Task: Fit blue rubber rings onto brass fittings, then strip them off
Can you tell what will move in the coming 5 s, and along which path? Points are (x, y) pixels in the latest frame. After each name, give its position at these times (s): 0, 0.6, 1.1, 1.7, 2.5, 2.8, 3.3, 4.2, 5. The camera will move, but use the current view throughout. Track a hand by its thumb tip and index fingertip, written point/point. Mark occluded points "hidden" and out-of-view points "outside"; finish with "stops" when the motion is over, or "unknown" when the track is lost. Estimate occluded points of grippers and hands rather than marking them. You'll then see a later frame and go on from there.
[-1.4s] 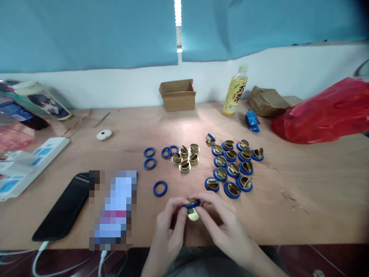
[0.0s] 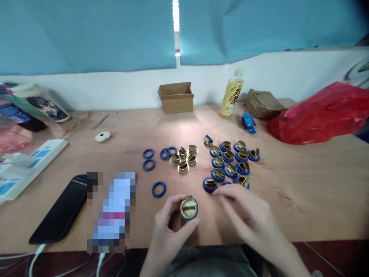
brass fitting with blue ring: (189, 208) (192, 209) (191, 209) (192, 209) (192, 209) (191, 209) (191, 212) stops
left hand: (193, 217)/(189, 199) (195, 218)/(191, 201) (195, 218)/(192, 201) (196, 218)/(192, 201) (196, 218)/(192, 201) (196, 218)/(191, 201) (197, 222)/(191, 205) (204, 226)/(195, 203) (202, 226)/(193, 203)
right hand: (225, 202)/(216, 197) (283, 194)/(284, 192) (267, 171)/(268, 170) (264, 171)/(269, 172) (264, 171)/(274, 177) (264, 173)/(276, 179) (277, 170)/(291, 181) (203, 198)/(206, 211) (194, 208)/(205, 218)

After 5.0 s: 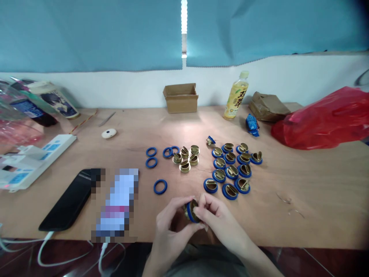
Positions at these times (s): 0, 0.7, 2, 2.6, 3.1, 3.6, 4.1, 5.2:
brass fitting with blue ring: (193, 211) (191, 210) (190, 206) (189, 230) (191, 214) (191, 200) (198, 193) (198, 193)
blue rubber ring: (160, 186) (160, 186) (160, 186) (160, 186) (160, 186) (160, 186) (160, 186) (182, 162)
left hand: (201, 224)/(193, 202) (189, 215)/(191, 200) (190, 214)/(190, 197) (192, 254)/(199, 221) (197, 224)/(199, 206) (196, 202)/(190, 203) (186, 191)/(182, 179) (183, 168)/(183, 158)
right hand: (193, 206)/(204, 217) (195, 201)/(198, 214) (195, 200)/(198, 201) (190, 224)/(195, 211) (193, 215)/(199, 216) (216, 199)/(213, 200) (217, 194)/(213, 194) (207, 212)/(202, 216)

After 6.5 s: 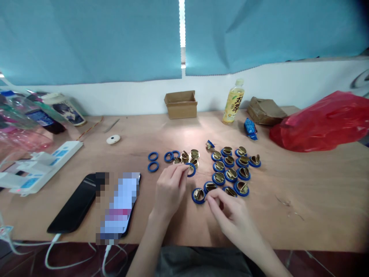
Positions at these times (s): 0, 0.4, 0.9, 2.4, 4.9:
blue rubber ring: (190, 170) (204, 192) (204, 195) (205, 193) (184, 199)
brass fitting: (187, 171) (205, 194) (205, 197) (206, 198) (184, 198)
left hand: (187, 172)/(190, 169) (200, 200)/(208, 197) (199, 204)/(206, 199) (199, 196)/(200, 190) (188, 203)/(184, 198)
right hand: (209, 199)/(207, 209) (211, 201)/(203, 192) (211, 203)/(203, 194) (214, 193)/(207, 190) (278, 195)/(292, 200)

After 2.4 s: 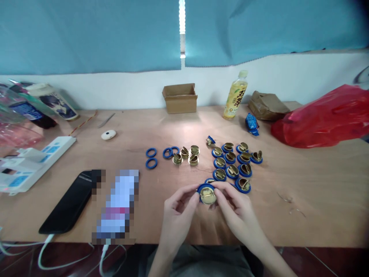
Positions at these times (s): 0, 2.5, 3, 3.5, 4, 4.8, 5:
blue rubber ring: (206, 192) (184, 197) stops
brass fitting: (208, 195) (184, 196) stops
left hand: (200, 194)/(201, 187) (189, 201)/(184, 196) stops
right hand: (215, 191)/(208, 188) (278, 191)/(292, 196) (270, 188)/(277, 191) (261, 188)/(273, 188) (263, 187)/(269, 187) stops

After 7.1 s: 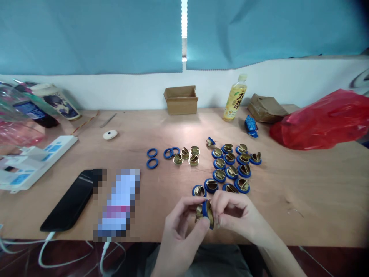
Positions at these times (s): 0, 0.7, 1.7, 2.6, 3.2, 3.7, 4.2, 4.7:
blue rubber ring: (206, 213) (205, 210) (207, 214) (188, 201) (189, 204) (190, 206) (188, 202) (197, 208)
brass fitting: (206, 214) (206, 210) (207, 217) (188, 202) (189, 205) (190, 207) (188, 202) (197, 208)
thin curved wire clip: hidden hidden hidden (227, 226) (227, 224) (224, 227) (219, 221) (214, 227)
left hand: (207, 216)/(206, 203) (205, 220)/(205, 203) (199, 209)/(205, 210) (182, 195)/(185, 196) (183, 196)/(187, 198) (183, 198)/(188, 199) (181, 192)/(184, 191) (191, 198)/(194, 199)
right hand: (217, 223)/(221, 224) (209, 219)/(215, 221) (219, 221)/(214, 227) (240, 241)/(241, 227) (236, 236)/(232, 232) (233, 234)/(227, 239) (221, 225)/(219, 227) (214, 218)/(215, 229)

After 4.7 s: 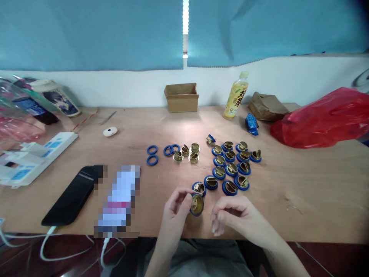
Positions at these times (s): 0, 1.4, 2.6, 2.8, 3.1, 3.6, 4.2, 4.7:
blue rubber ring: (197, 205) (200, 210) (200, 207) (200, 207) (199, 205) (201, 207) (201, 210) (174, 182)
brass fitting: (197, 205) (201, 209) (200, 211) (200, 210) (200, 209) (202, 209) (200, 213) (174, 181)
thin curved wire clip: (213, 222) (207, 210) hidden hidden hidden hidden hidden hidden
left hand: (190, 194)/(193, 196) (200, 194)/(196, 197) (194, 203)/(203, 205) (193, 205)/(202, 205) (193, 204)/(202, 204) (194, 201)/(202, 202) (197, 201)/(205, 203) (179, 186)/(177, 172)
right hand: (213, 214)/(214, 225) (204, 203)/(207, 210) (201, 221)/(204, 230) (201, 220)/(203, 230) (200, 218)/(202, 226) (202, 215)/(205, 203) (204, 207)/(206, 199) (235, 191)/(234, 189)

